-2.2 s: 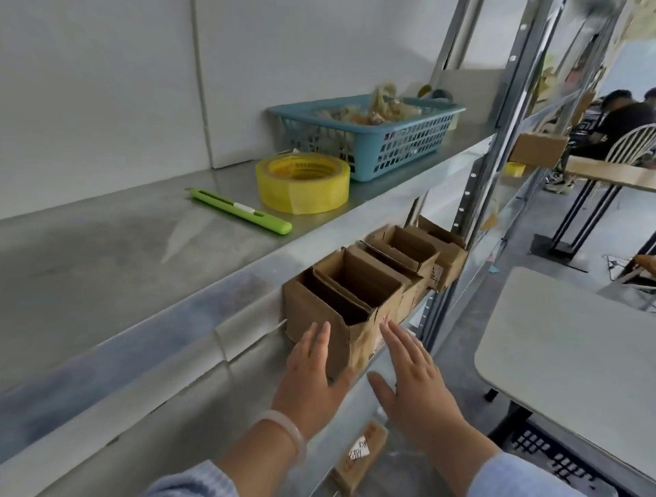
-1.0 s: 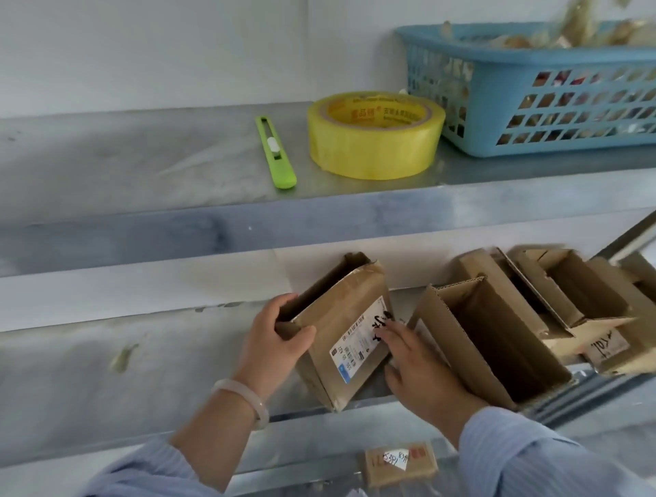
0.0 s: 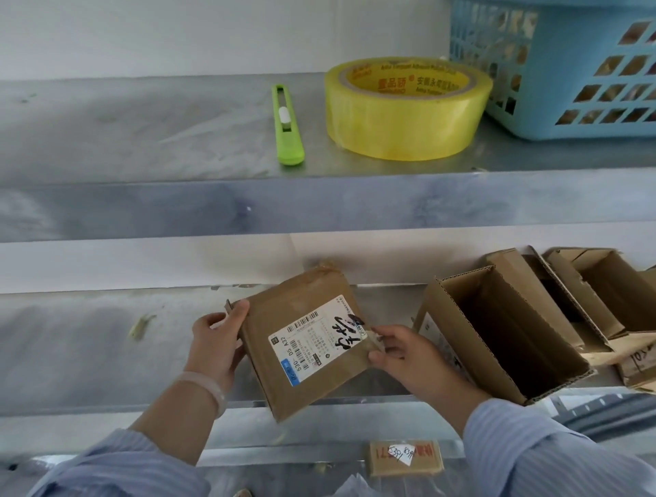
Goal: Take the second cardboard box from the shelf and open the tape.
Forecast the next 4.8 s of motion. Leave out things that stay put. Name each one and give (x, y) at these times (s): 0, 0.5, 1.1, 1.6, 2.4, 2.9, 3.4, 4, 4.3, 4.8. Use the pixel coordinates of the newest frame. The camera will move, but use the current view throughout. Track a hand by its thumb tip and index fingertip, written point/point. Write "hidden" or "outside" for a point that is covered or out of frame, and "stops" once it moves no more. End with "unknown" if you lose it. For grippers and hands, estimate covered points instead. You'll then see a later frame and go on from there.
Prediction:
small brown cardboard box with white and blue label: (304, 340) (314, 338) (304, 319) (296, 318) (299, 316) (301, 318) (301, 321) (303, 327) stops
left hand: (246, 300)/(239, 309) (254, 314)/(252, 304) (247, 286)/(250, 298) (254, 287)/(254, 295) (241, 326)/(244, 330) (236, 322)/(235, 325) (236, 310)/(224, 299) (232, 303)/(235, 310) (238, 332)/(247, 311) (251, 290)/(262, 294)
right hand: (367, 352)/(367, 331) (368, 338)/(374, 324) (359, 312)/(361, 296) (327, 301)/(316, 268) (293, 318)/(286, 284) (297, 326)/(289, 292) (294, 326)/(285, 289) (299, 337)/(293, 302) (299, 333)/(292, 297) (298, 346)/(293, 313)

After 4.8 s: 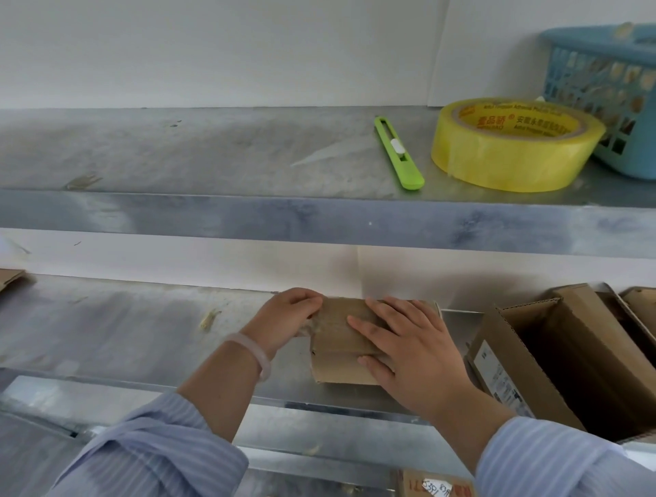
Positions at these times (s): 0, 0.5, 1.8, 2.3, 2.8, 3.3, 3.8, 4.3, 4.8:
small brown cardboard box with white and blue label: (369, 340) (368, 344) (369, 348) (371, 346) (371, 345) (370, 344) (369, 343) (357, 346) (359, 347)
left hand: (319, 297)/(329, 301) (329, 295)/(326, 304) (322, 302)/(328, 310) (305, 293)/(313, 307) (314, 303)/(312, 298) (305, 307)/(310, 318) (306, 311)/(314, 312) (364, 330)/(364, 300) (364, 335)/(371, 312)
right hand: (363, 354)/(357, 322) (364, 362)/(353, 329) (366, 369)/(354, 333) (367, 361)/(358, 329) (367, 359)/(358, 327) (365, 357)/(356, 324) (360, 351)/(352, 315) (392, 322)/(367, 299) (423, 327)/(412, 320)

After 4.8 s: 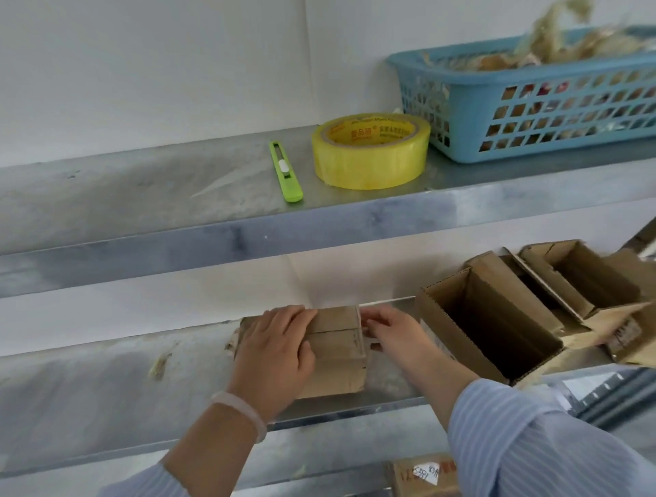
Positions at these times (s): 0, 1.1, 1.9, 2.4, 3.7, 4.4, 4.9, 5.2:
left hand: (306, 340)/(312, 317) (299, 336)/(307, 312) (302, 335)/(305, 313) (301, 335)/(307, 311) (292, 316)/(296, 296) (292, 327)/(297, 305) (294, 329)/(299, 309) (294, 330)/(300, 311)
right hand: (364, 320)/(351, 316) (360, 300)/(354, 306) (354, 299)/(361, 290) (361, 307)/(356, 315) (352, 326)/(352, 330) (353, 313)/(352, 322) (342, 321)/(343, 311) (343, 322)/(350, 325)

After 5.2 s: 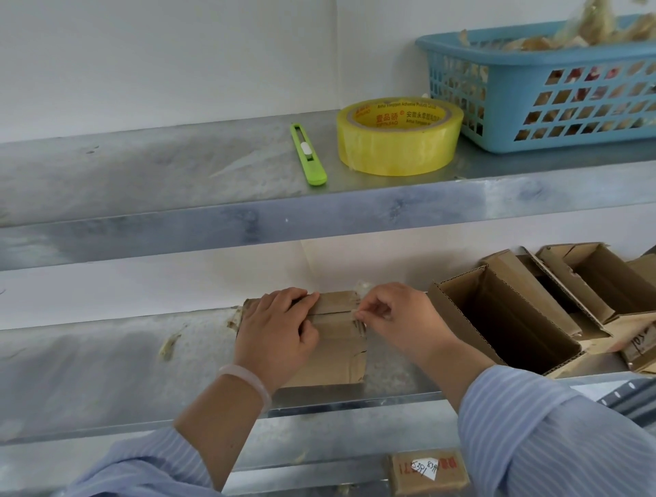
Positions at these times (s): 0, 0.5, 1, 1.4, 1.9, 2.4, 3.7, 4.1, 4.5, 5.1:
strip of clear packing tape: (358, 306) (354, 303) (352, 303) (347, 305) (342, 307) (339, 309) (350, 301) (359, 299) (350, 301) (302, 292)
left hand: (305, 319)/(311, 300) (298, 318)/(307, 298) (305, 314)/(319, 294) (320, 319)/(318, 299) (322, 321)/(328, 306) (346, 316)/(346, 304) (351, 298)/(350, 283) (356, 298)/(358, 288) (349, 297)/(352, 301) (298, 282)/(300, 279)
right hand: (355, 314)/(361, 316) (367, 299)/(361, 301) (356, 312)/(352, 319) (359, 306)/(354, 314) (346, 288)/(345, 298) (340, 298)/(332, 300) (361, 308)/(352, 280) (357, 316)/(367, 266) (346, 319)/(353, 276) (350, 321)/(343, 292)

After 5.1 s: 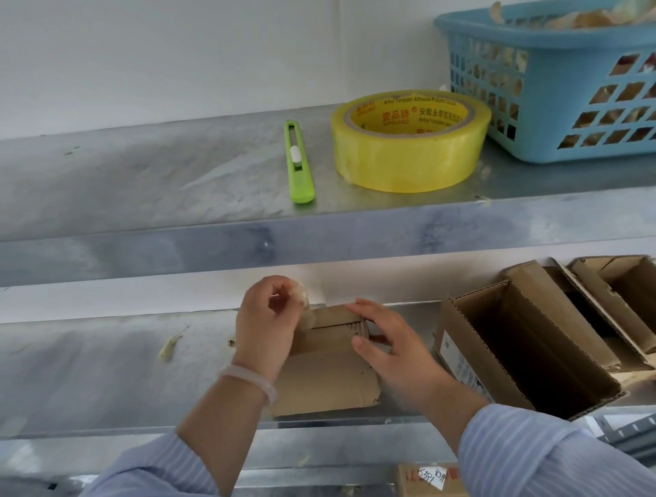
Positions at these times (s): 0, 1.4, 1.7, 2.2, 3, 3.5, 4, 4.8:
small brown cardboard box with white and blue label: (313, 362) (307, 370) (306, 373) (301, 373) (300, 373) (298, 376) (298, 374) (300, 366)
strip of clear packing tape: (301, 305) hidden (276, 346) hidden hidden (235, 352) (229, 362) (244, 373)
left hand: (297, 293)/(299, 291) (293, 337)/(295, 341) (285, 339)/(279, 337) (263, 346)/(268, 349) (232, 351)/(240, 346) (242, 342)/(241, 341) (231, 355)/(238, 349) (247, 367)/(250, 358)
right hand: (353, 339)/(346, 306) (323, 348)/(321, 308) (322, 352)/(307, 323) (324, 351)/(311, 324) (327, 350)/(311, 323) (328, 354)/(312, 326) (328, 354)/(314, 327) (317, 356)/(316, 319)

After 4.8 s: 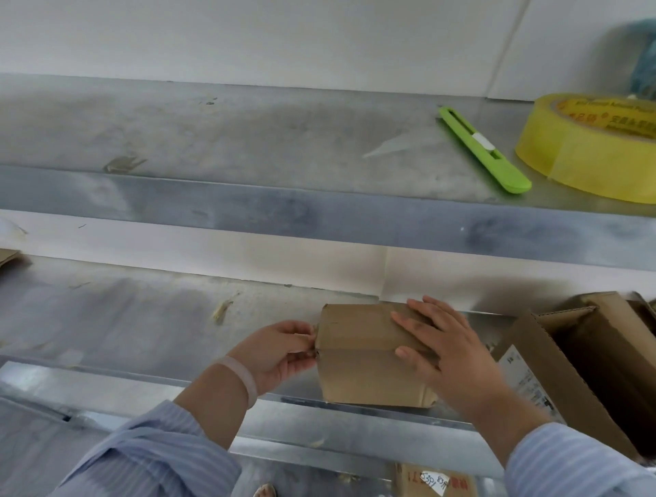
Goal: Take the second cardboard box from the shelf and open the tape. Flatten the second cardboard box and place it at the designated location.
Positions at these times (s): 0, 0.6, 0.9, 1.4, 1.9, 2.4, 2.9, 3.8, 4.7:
small brown cardboard box with white and blue label: (377, 354) (377, 350) (378, 349) (376, 348) (383, 346) (382, 351) (383, 356) (388, 355) (370, 365)
strip of clear packing tape: (312, 349) (318, 343) (267, 322) (245, 296) stops
left hand: (314, 344)/(319, 336) (317, 335)/(320, 332) (270, 317)/(266, 318) (288, 302)/(297, 295) (314, 312)/(325, 302) (306, 317)/(318, 314) (332, 352)/(342, 311) (316, 361)/(340, 316) (360, 382)/(342, 328)
right hand: (401, 346)/(393, 310) (400, 344)/(398, 313) (401, 344)/(399, 312) (406, 341)/(407, 325) (427, 322)/(431, 298) (461, 328)/(446, 320) (428, 356)/(423, 322) (451, 358)/(448, 325) (385, 385)/(400, 334)

